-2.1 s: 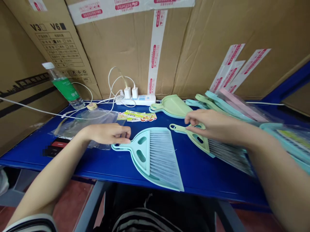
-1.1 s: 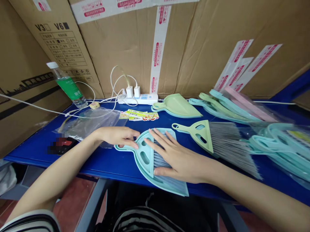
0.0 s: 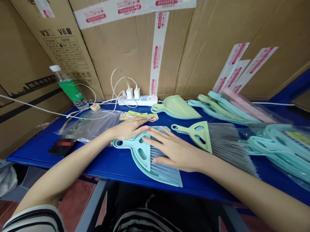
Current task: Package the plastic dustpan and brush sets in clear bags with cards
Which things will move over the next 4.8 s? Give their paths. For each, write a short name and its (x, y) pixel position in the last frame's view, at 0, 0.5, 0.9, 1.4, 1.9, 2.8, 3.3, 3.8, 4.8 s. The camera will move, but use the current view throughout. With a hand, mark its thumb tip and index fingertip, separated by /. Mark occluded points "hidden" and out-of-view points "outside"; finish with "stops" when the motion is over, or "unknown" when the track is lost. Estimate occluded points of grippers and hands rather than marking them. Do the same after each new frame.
light blue dustpan and brush set: (151, 153) (152, 155) (152, 155) (152, 155) (152, 155) (152, 153) (152, 153) (153, 152) (157, 149)
yellow-green printed card: (143, 119) (155, 128) (164, 144) (166, 150) (168, 153) (167, 153) (167, 152) (169, 153) (175, 150)
left hand: (149, 128)/(151, 121) (153, 154)/(163, 145) (154, 174)/(170, 166) (155, 172)/(166, 172) (150, 164)/(164, 171) (149, 153)/(148, 139) (135, 170)/(148, 138) (142, 155)/(144, 145) (144, 152)/(144, 143)
right hand: (148, 161)/(141, 140) (170, 126)/(163, 122) (166, 134)/(157, 127) (164, 141)/(159, 133) (164, 145)/(160, 134) (163, 147)/(159, 132) (162, 141)/(160, 131) (165, 136)/(159, 127) (167, 126)/(160, 120)

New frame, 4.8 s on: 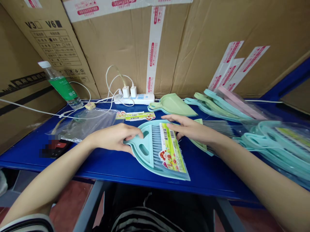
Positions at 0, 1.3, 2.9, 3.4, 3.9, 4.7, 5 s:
light blue dustpan and brush set: (154, 148) (160, 147) (161, 146) (159, 141) (160, 140) (160, 137) (160, 135)
yellow-green printed card: (172, 149) (182, 148) (184, 148) (172, 141) (176, 141) (176, 138) (175, 136)
clear plastic bag: (88, 125) (89, 127) (90, 128) (92, 129) (94, 131) (97, 132) (97, 133)
left hand: (141, 152)/(141, 143) (123, 125)/(117, 122) (113, 122)/(109, 124) (112, 122)/(111, 122) (117, 123)/(114, 125) (121, 124)/(120, 129) (121, 125)/(120, 130)
right hand: (164, 125)/(157, 118) (168, 122)/(162, 123) (168, 123)/(161, 122) (165, 122)/(166, 105) (167, 124)/(169, 111) (167, 123)/(163, 120) (167, 120)/(164, 116)

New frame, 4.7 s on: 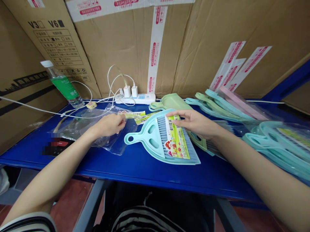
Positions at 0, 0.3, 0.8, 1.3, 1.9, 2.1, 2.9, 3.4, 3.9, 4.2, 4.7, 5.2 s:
light blue dustpan and brush set: (161, 137) (161, 134) (158, 135) (157, 135) (157, 136) (157, 137) (157, 138) (157, 138) (157, 140) (156, 141) (156, 143) (155, 144)
yellow-green printed card: (177, 138) (177, 135) (173, 135) (172, 137) (172, 137) (173, 138) (173, 140) (173, 140) (172, 141) (172, 142) (173, 144) (173, 145)
clear plastic bag: (98, 131) (99, 132) (99, 133) (99, 134) (100, 134) (100, 134) (100, 134) (100, 135) stops
left hand: (122, 123)/(121, 129) (122, 125)/(121, 129) (124, 124)/(122, 128) (126, 125)/(123, 129) (127, 126)/(123, 131) (126, 128)/(124, 132) (127, 127)/(122, 131) (127, 129)/(122, 134) (127, 130)/(123, 135) (127, 130)/(123, 135) stops
right hand: (168, 123)/(164, 119) (168, 120)/(165, 116) (166, 123)/(164, 117) (165, 123)/(163, 117) (164, 123)/(162, 118) (164, 123)/(160, 118) (164, 125)/(162, 119) (164, 125)/(161, 120) (164, 127)/(161, 121) (163, 128)/(160, 121) (163, 129)/(160, 124) (163, 130)/(159, 125)

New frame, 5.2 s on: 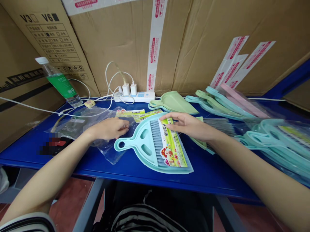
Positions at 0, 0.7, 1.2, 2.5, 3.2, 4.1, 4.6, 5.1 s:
light blue dustpan and brush set: (154, 143) (153, 145) (152, 147) (151, 150) (152, 148) (154, 144) stops
yellow-green printed card: (172, 144) (172, 146) (172, 148) (170, 150) (172, 146) (168, 143) stops
left hand: (128, 130)/(122, 134) (127, 130)/(122, 135) (127, 131)/(122, 135) (128, 131)/(123, 135) (127, 131)/(123, 135) (132, 130)/(120, 135) (135, 140)/(121, 138) (135, 141)/(121, 139)
right hand: (162, 128)/(158, 123) (162, 130)/(158, 125) (162, 132)/(157, 127) (161, 135)/(155, 129) (163, 131)/(156, 124) (163, 128)/(158, 124) (163, 129)/(159, 124) (162, 131)/(158, 124)

